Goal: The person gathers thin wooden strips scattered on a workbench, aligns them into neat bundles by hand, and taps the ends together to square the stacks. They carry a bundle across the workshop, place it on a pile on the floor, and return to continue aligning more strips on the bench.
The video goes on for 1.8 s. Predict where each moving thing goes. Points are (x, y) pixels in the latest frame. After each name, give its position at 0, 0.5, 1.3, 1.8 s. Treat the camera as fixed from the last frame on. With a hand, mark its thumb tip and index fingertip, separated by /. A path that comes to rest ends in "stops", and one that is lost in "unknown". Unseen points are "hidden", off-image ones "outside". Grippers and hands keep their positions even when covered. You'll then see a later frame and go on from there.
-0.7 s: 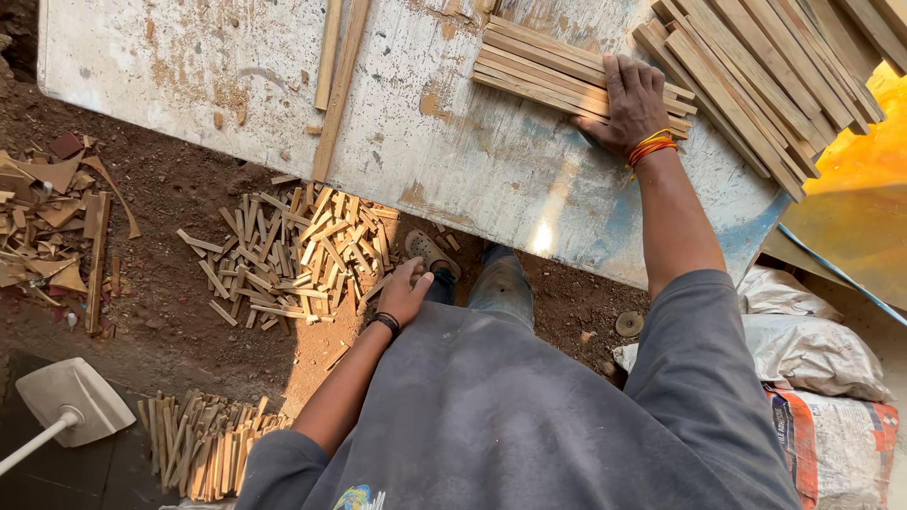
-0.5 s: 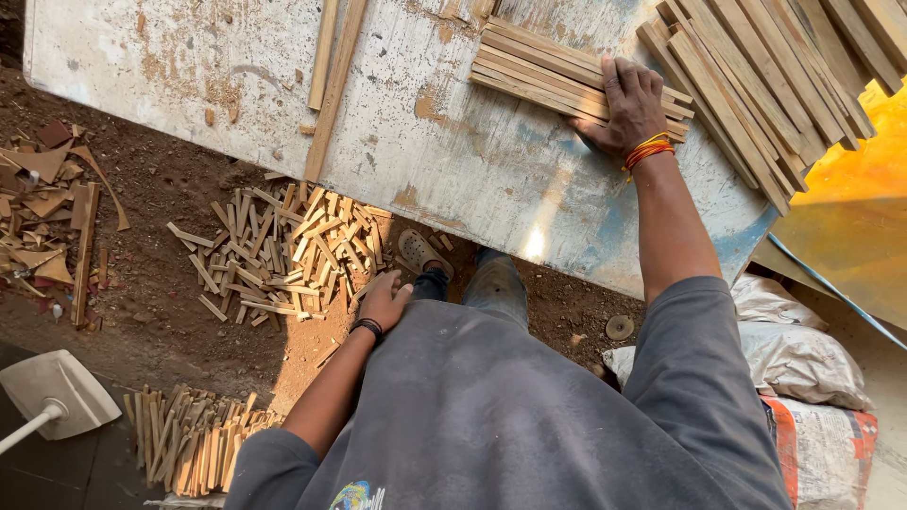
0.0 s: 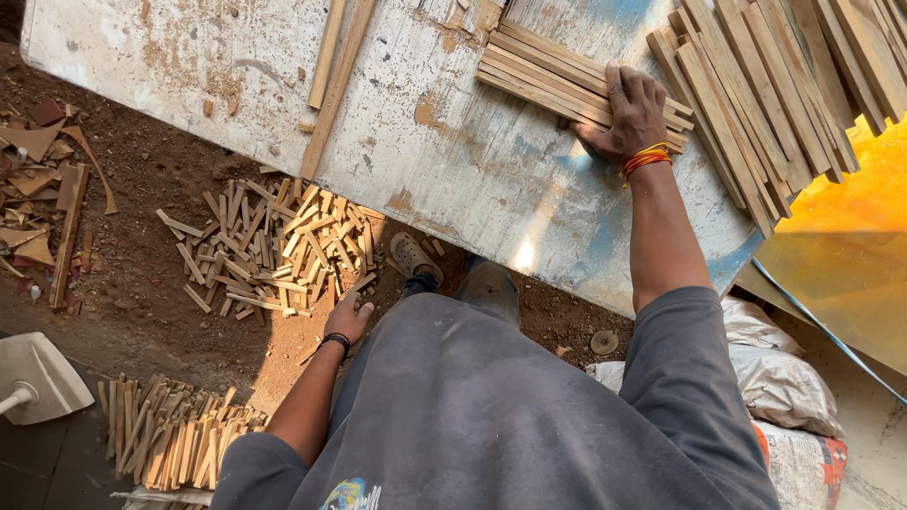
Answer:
bundle of thin wooden strips: (582, 88) (591, 79) (610, 54) (626, 46)
left hand: (378, 297)/(361, 286) (384, 296)/(370, 285) (396, 291)/(377, 276) (407, 291)/(389, 273)
right hand: (565, 126)/(608, 50) (575, 118)/(614, 42) (581, 96)/(632, 12) (590, 80)/(654, 6)

